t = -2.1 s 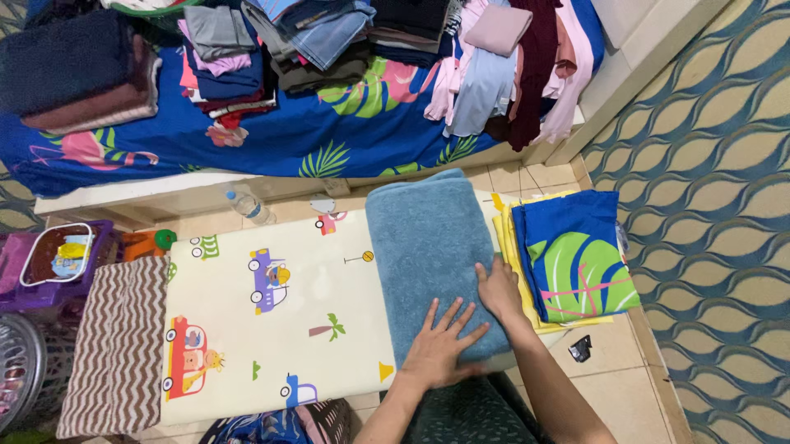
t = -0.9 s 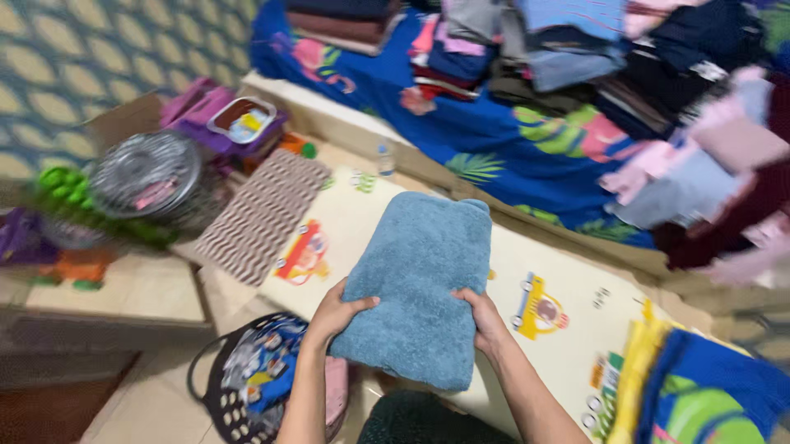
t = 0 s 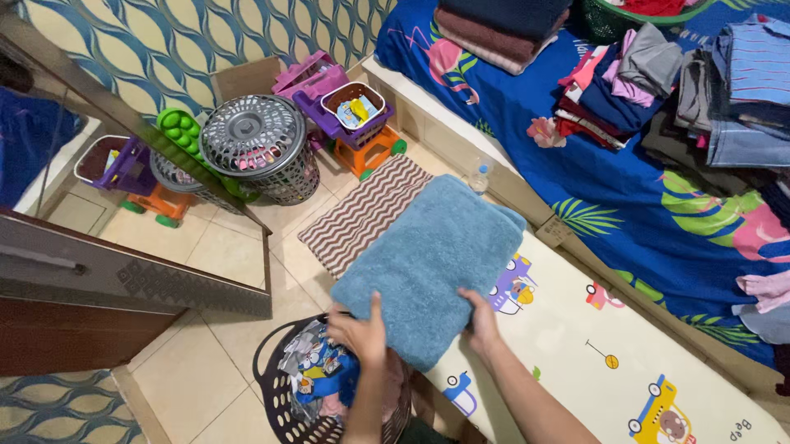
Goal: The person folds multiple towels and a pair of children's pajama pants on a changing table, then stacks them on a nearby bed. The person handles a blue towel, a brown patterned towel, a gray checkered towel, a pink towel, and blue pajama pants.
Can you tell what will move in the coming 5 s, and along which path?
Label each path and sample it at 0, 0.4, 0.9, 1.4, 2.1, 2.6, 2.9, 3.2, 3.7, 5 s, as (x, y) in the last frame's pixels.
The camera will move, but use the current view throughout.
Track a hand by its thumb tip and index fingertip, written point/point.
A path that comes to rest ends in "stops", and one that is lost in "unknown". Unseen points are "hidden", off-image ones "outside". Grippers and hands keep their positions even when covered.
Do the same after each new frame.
blue towel: (430, 266) (434, 270) (445, 278) (445, 275) (439, 297) (439, 297) (439, 297) (459, 347) (454, 357) outside
brown and white zigzag towel: (364, 216) (364, 216) (364, 216) (369, 214) (380, 149) (456, 240) (454, 272) (456, 272) (453, 271) outside
left hand: (378, 297)/(332, 308) (414, 325)/(389, 323) (332, 272)/(335, 286) (343, 253)/(349, 252) (381, 133)/(381, 124) (421, 332)/(346, 290) (398, 322)/(355, 319) (387, 307)/(351, 305) (389, 312)/(392, 316) outside
right hand: (461, 290)/(456, 286) (486, 245)/(498, 239) (508, 270)/(514, 273) (504, 266)/(512, 268) (464, 227)/(413, 243) (539, 204)/(524, 187) (520, 247)/(532, 229) (523, 244)/(542, 230) (522, 246)/(502, 245) unknown

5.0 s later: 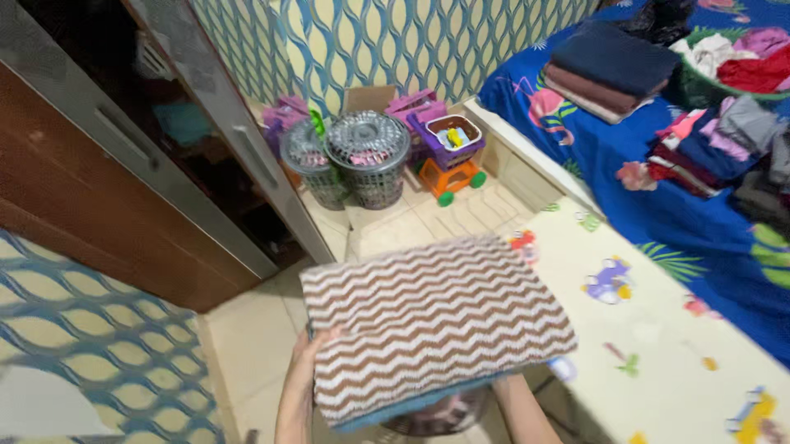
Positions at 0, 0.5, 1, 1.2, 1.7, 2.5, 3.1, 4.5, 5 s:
blue towel: (426, 401) (292, 339) (319, 237) (331, 219) (344, 197) (385, 147) (422, 120) (526, 51) (586, 22)
brown and white zigzag towel: (434, 321) (328, 260) (375, 181) (388, 171) (390, 156) (415, 99) (456, 81) (562, 21) outside
left hand: (337, 327)/(337, 310) (238, 256)/(267, 256) (295, 157)/(325, 166) (308, 140)/(333, 147) (321, 129)/(341, 126) (347, 96)/(359, 97) (394, 62)/(405, 65) (517, 7)/(523, 17) outside

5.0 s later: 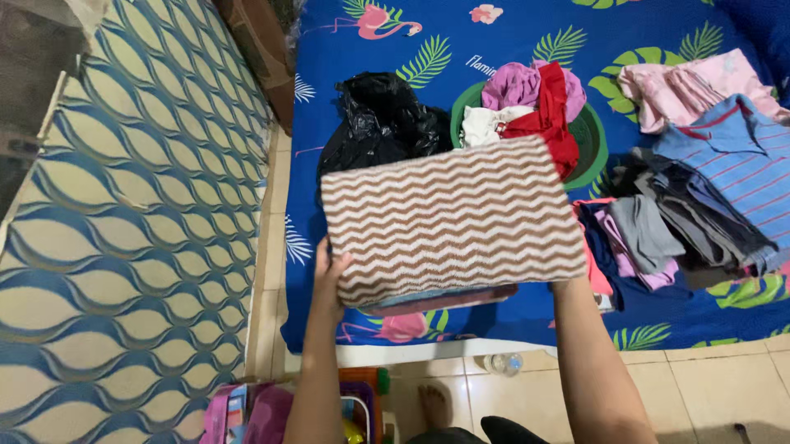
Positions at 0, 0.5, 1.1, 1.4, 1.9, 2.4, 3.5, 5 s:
blue towel: (426, 297) (428, 292) (415, 291) (544, 368) stops
brown and white zigzag towel: (452, 220) (436, 229) (427, 230) (573, 359) stops
left hand: (348, 256)/(338, 233) (358, 257)/(352, 252) (352, 253)/(343, 259) (340, 268)/(318, 267) (510, 442)/(495, 424) outside outside outside

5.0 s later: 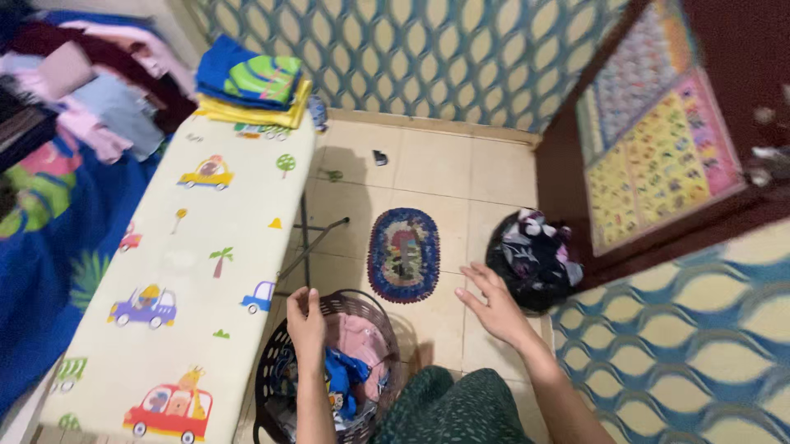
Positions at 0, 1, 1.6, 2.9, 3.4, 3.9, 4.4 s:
gray checkered towel: hidden outside outside (325, 440) outside (313, 378) (218, 315)
left hand: (314, 291)/(308, 289) (293, 278)/(284, 287) (365, 429)/(364, 443) outside outside outside outside
right hand: (460, 293)/(462, 270) (356, 192)/(337, 175) (329, 315)/(320, 317) outside outside (246, 402)/(230, 410) (247, 162)/(232, 166)

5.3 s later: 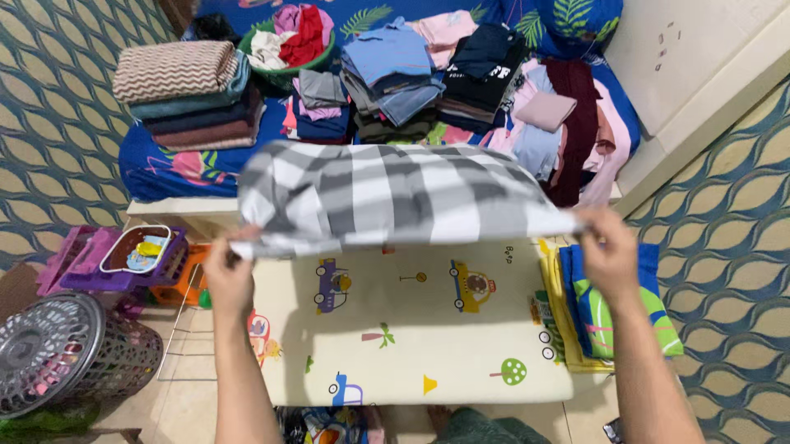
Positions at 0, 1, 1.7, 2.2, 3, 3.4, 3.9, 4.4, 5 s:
gray checkered towel: (401, 197) (418, 305) (406, 307) (410, 347) (401, 296) (402, 285) stops
left hand: (252, 251)/(253, 234) (301, 380)/(300, 385) (237, 397)/(218, 386) outside/(263, 440) (266, 283)/(268, 283) (269, 287)/(267, 289) (337, 298)/(322, 287) (376, 317)/(355, 298) (367, 289)/(351, 273)
right hand: (585, 232)/(575, 218) (555, 362)/(564, 353) (588, 356)/(583, 348) (575, 433)/(567, 415) (523, 251)/(526, 254) (524, 247)/(526, 251) (486, 260)/(508, 249) (441, 294)/(453, 267) (486, 286)/(505, 265)

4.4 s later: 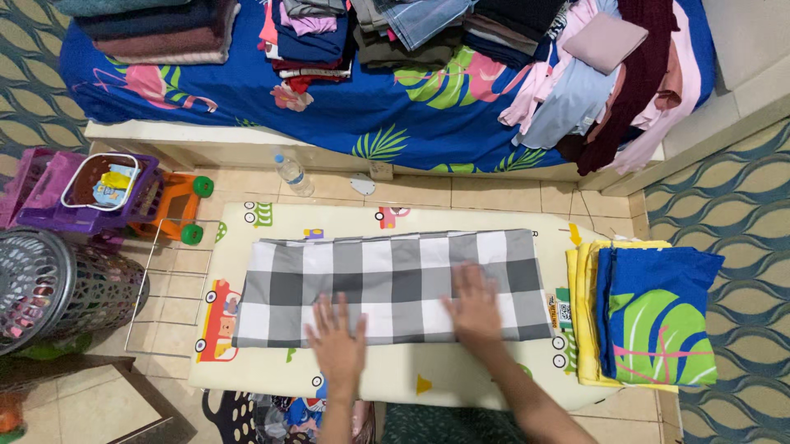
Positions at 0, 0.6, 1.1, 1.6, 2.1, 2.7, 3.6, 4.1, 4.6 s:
gray checkered towel: (395, 287) (395, 287) (395, 287) (395, 287) (386, 298) (421, 310) (472, 295) (486, 299) (480, 296)
left hand: (366, 319)/(342, 294) (355, 287)/(337, 265) (288, 264)/(265, 246) (373, 311)/(353, 287) (258, 340)/(224, 345) (343, 307)/(332, 291) (416, 353)/(401, 326) (415, 347)/(398, 323) (411, 302)/(407, 307)
right hand: (443, 299)/(460, 267) (497, 290)/(523, 264) (496, 290)/(522, 263) (372, 302)/(373, 265) (491, 261)/(513, 232) (477, 313)/(477, 295) (530, 283)/(532, 277) (552, 283)/(563, 272) (539, 290)/(551, 287)

